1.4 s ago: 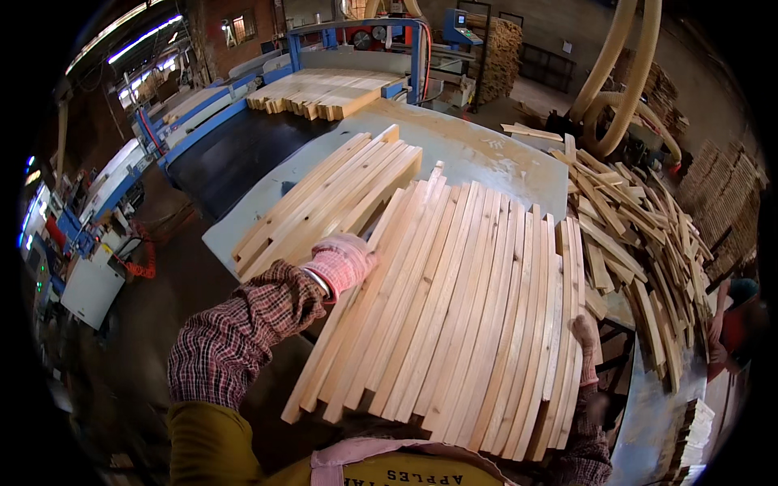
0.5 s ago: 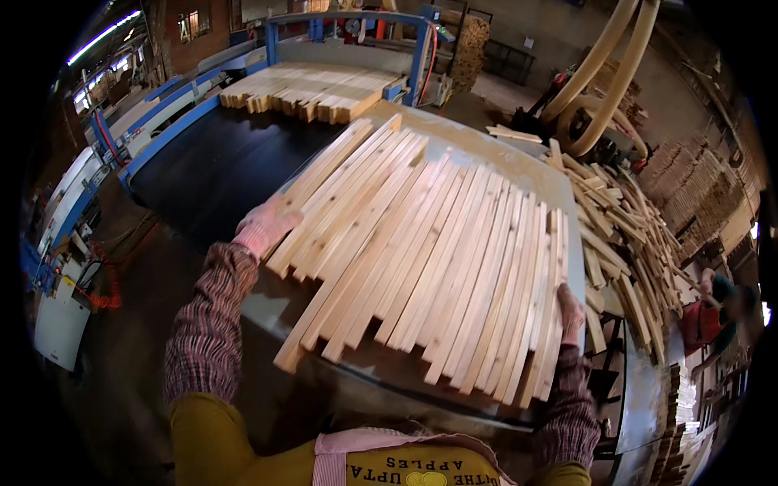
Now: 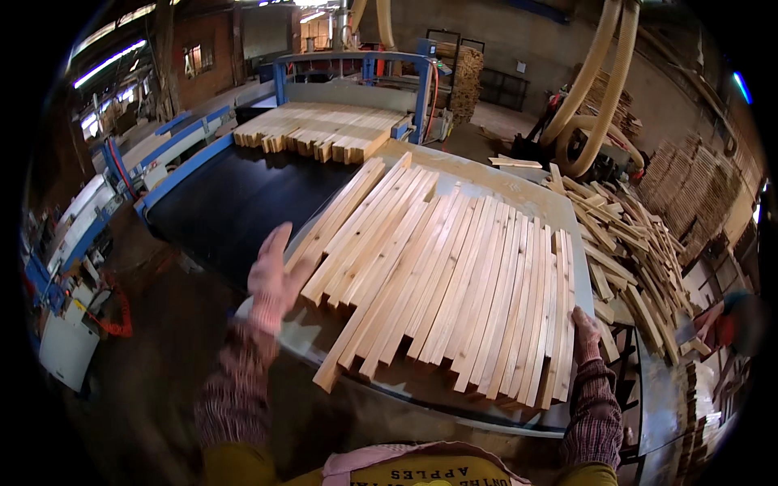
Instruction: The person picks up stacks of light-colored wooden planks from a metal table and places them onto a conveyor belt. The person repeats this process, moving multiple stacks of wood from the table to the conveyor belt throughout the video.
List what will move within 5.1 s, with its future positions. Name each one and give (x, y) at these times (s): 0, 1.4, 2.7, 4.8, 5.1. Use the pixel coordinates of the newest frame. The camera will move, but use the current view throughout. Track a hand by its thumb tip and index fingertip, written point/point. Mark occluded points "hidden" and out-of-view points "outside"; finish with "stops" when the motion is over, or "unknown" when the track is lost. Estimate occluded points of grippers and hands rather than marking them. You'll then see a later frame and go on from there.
wide stack of light wooden planks: (462, 289) (457, 280) (454, 288) (338, 258) (270, 234)
small bundle of light wooden planks: (362, 228) (356, 233) (354, 246) (251, 214) (205, 203)
left hand: (304, 261)/(284, 227) (337, 241)/(341, 231) (332, 275)/(323, 246) (243, 245)/(245, 227) (200, 221)/(206, 207)
right hand: (578, 307)/(570, 308) (581, 324)/(581, 326) (579, 321)/(576, 313) (480, 295)/(494, 300) (382, 243)/(405, 251)

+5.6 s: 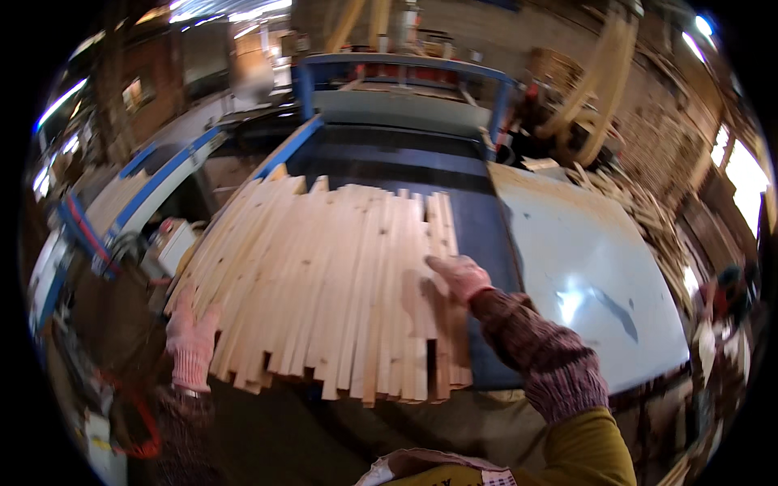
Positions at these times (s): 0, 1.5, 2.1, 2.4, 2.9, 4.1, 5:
wide stack of light wooden planks: (340, 286) hidden hidden hidden hidden (397, 292) (397, 292)
small bundle of light wooden planks: (237, 261) hidden hidden hidden hidden hidden (253, 271)
narrower stack of light wooden planks: hidden (705, 389) (705, 389) (706, 384) (703, 383) (695, 329) (607, 307)
left hand: (211, 309)/(190, 280) (673, 410)/(673, 403) (692, 373)/(688, 364) (693, 359)/(689, 354) (699, 360)/(694, 361) (700, 318)/(683, 301) (563, 313)/(529, 300)
right hand: (437, 280)/(435, 261) (660, 437)/(653, 443) (693, 424)/(686, 436) (695, 417)/(691, 422) (696, 418)/(698, 418) (698, 360)/(690, 354) (627, 306)/(614, 298)

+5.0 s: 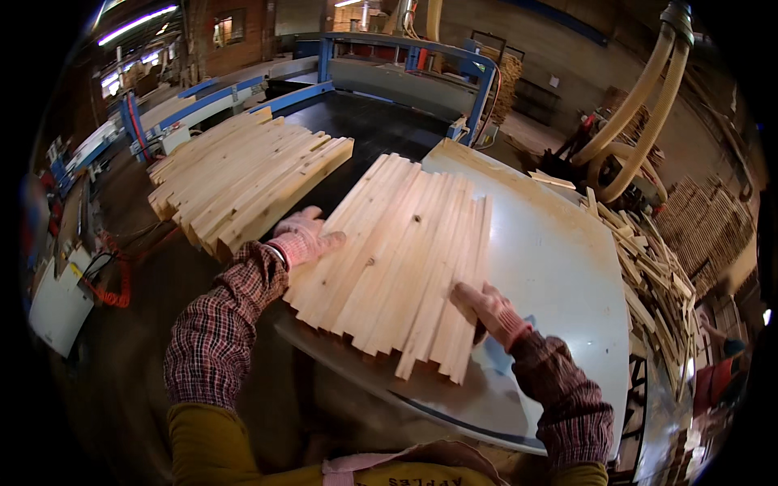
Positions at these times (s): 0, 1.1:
narrower stack of light wooden planks: (395, 259) (296, 221)
left hand: (339, 238)/(317, 213) (415, 381)/(421, 327)
right hand: (460, 291)/(464, 283) (451, 273)/(474, 257)

